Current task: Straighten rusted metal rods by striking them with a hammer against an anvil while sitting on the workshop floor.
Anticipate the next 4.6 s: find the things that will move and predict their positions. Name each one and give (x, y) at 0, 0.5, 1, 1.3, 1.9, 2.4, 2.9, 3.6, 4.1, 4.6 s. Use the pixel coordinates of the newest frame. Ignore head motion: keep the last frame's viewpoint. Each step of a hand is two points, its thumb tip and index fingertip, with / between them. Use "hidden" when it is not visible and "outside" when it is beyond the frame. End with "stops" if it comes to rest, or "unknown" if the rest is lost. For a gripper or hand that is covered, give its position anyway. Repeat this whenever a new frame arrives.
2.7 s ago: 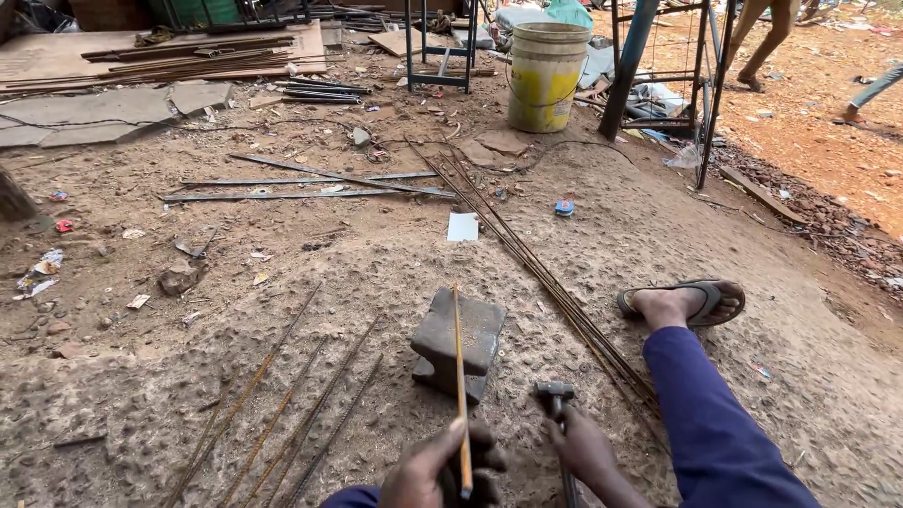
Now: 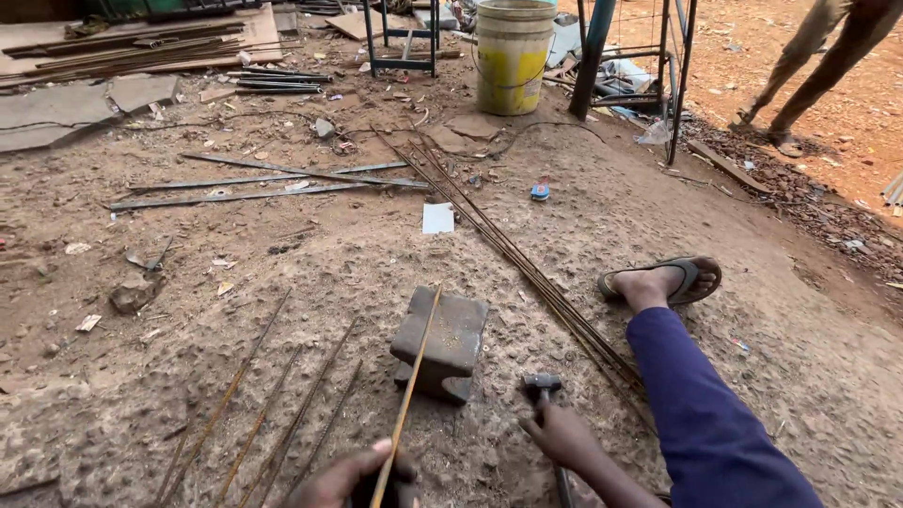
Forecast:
metal hammer: (553, 444) (557, 461) (554, 411) (490, 392) (490, 346) (505, 354) (535, 404) (560, 470) stops
rusty metal rod: hidden (407, 383) (378, 389) (374, 385) (385, 386) (370, 410) (369, 425) (456, 393) (448, 401) (366, 412)
right hand: (518, 418)/(532, 428) (553, 475)/(564, 457) (549, 436)/(546, 412) (496, 396)/(493, 425) (486, 360)/(487, 388) (495, 360)/(495, 393) (528, 394)/(531, 431) (553, 456)/(553, 491) (557, 455)/(559, 487) (552, 446)/(554, 481)

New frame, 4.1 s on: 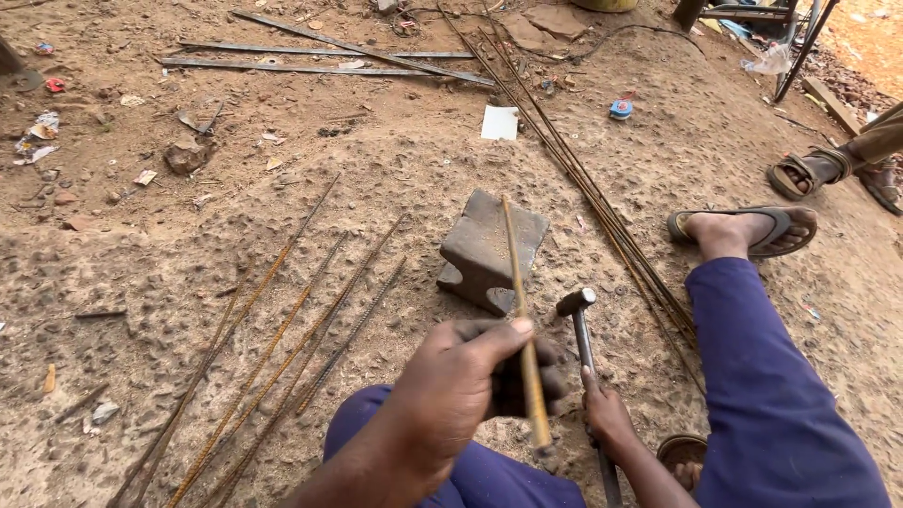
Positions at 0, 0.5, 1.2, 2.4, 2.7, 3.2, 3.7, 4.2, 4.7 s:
metal hammer: (593, 392) (594, 387) (535, 262) (584, 378) (590, 376) (589, 384) (591, 379) (584, 290) (596, 329)
rusty metal rod: (521, 303) (407, 307) (404, 308) (465, 330) (570, 311) (550, 310) (429, 289) (429, 274) (429, 277)
left hand: (517, 323)/(540, 360) (306, 407)/(308, 432) (308, 407)/(286, 444) (440, 422)/(454, 450) (586, 336)/(610, 376) (561, 327)/(588, 361) (341, 384)/(349, 407) (333, 371)/(343, 392) (334, 371)/(343, 388)
right hand: (588, 378)/(584, 406) (588, 368)/(584, 400) (533, 266)/(530, 291) (577, 364)/(576, 393) (585, 370)/(576, 385) (583, 366)/(577, 394) (586, 368)/(583, 396) (578, 299)/(573, 325) (587, 325)/(579, 348)

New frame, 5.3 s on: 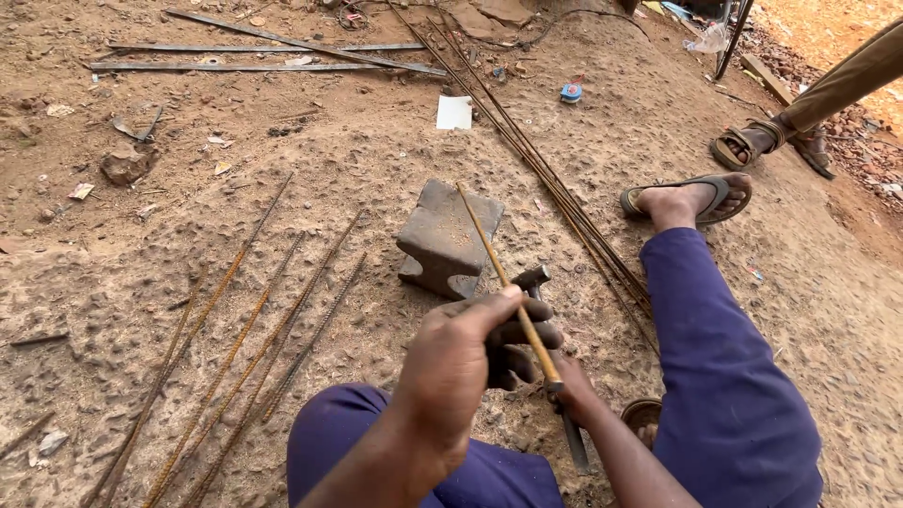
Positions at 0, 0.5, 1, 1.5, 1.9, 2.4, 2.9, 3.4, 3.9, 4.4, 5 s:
metal hammer: (553, 367) (553, 366) (552, 326) (504, 264) (552, 366) (548, 371) (553, 362) (535, 276) (557, 335) (557, 370) (558, 374)
rusty metal rod: (504, 279) (480, 274) (412, 258) (401, 260) (415, 280) (469, 261) (403, 298) (398, 271) (400, 263) (490, 271) (501, 269)
left hand: (503, 294)/(540, 322) (479, 283)/(521, 312) (343, 347)/(345, 363) (333, 344)/(337, 364) (391, 323)/(405, 347) (468, 268)/(503, 291) (367, 342)/(381, 369) (320, 363)/(325, 376) (333, 362)/(342, 382) (491, 284)/(523, 312) (497, 283)/(548, 294)
right hand: (550, 351)/(547, 375) (550, 350)/(546, 377) (546, 328)/(545, 352) (502, 271)/(506, 298) (545, 348)/(542, 376) (549, 350)/(539, 377) (551, 349)/(547, 376) (527, 283)/(525, 298) (552, 331)/(546, 353) (560, 350)/(545, 375) (561, 350)/(545, 376)

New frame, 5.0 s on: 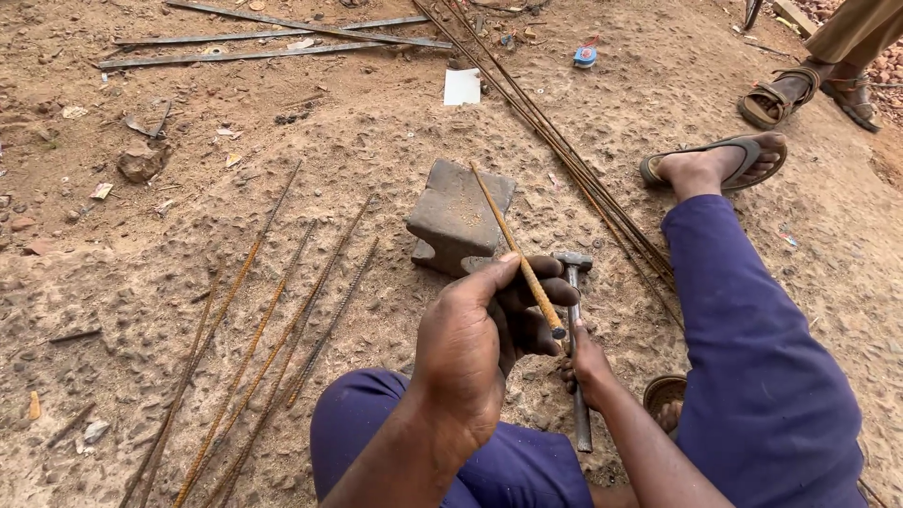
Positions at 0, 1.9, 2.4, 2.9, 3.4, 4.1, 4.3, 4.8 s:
rusty metal rod: (512, 246) (301, 442) stops
rusty metal rod: hidden (583, 201) (557, 178) (500, 265) (466, 296) (426, 246) (427, 251) (381, 262)
right hand: (581, 326)/(565, 352) (626, 282)/(640, 261) (596, 239)/(593, 241) (503, 217)/(488, 222) (464, 269)/(452, 274) (580, 317)/(589, 317) (566, 324)/(579, 328) (572, 308)/(575, 305)

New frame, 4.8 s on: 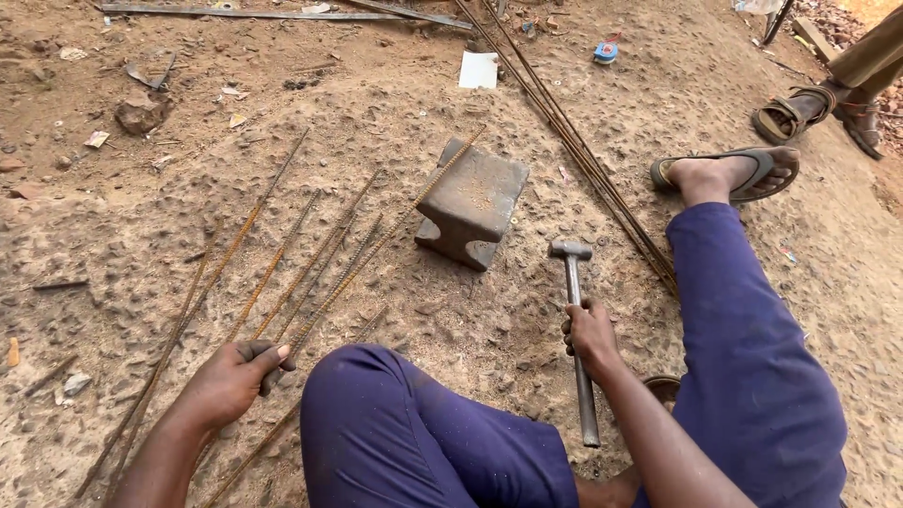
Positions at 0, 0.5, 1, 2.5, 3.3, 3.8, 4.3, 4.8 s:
metal hammer: (578, 336) (503, 225) (513, 207) (578, 317) (580, 322) (582, 290) (550, 220) (576, 331)
rusty metal rod: (381, 243) (381, 243) (381, 246) (517, 238) (491, 220) (478, 202) (474, 202) (492, 202)
left hand: (283, 353)/(290, 375) (289, 341)/(293, 366) (273, 356)/(275, 382) (502, 284)/(543, 309) (463, 285)/(487, 297) (433, 313)/(453, 336) (427, 317)/(441, 341) (467, 268)/(495, 279)
right hand: (569, 306)/(571, 303) (509, 233)/(521, 196) (505, 227)/(505, 192) (565, 307)/(573, 274) (567, 313)/(573, 279) (568, 284)/(573, 257) (536, 225)/(541, 189) (557, 313)/(570, 287)

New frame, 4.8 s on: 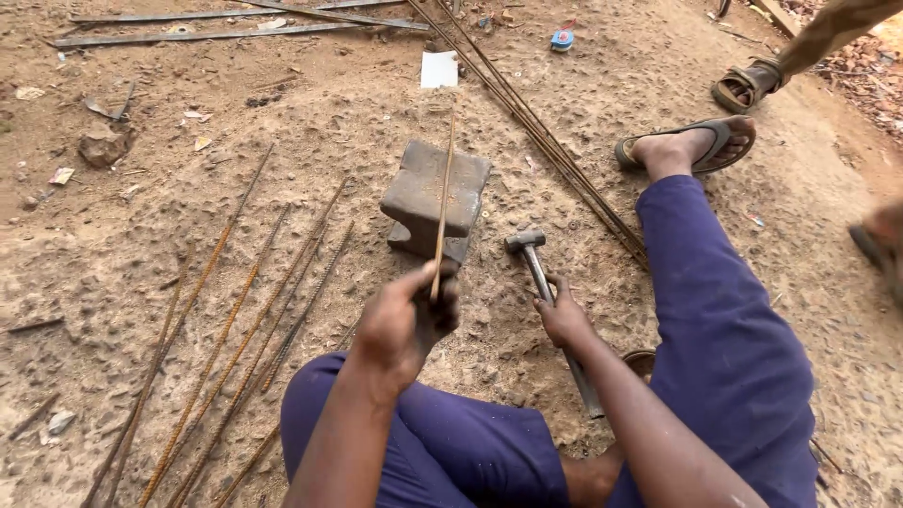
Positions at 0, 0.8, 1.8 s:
metal hammer: (555, 319) (556, 323) (552, 245)
rusty metal rod: (444, 203) (447, 206) (441, 154)
left hand: (428, 270)/(457, 277) (439, 263)/(466, 277) (402, 221)/(408, 244)
right hand: (538, 303)/(549, 276) (539, 307)/(551, 280) (546, 247)/(555, 214)

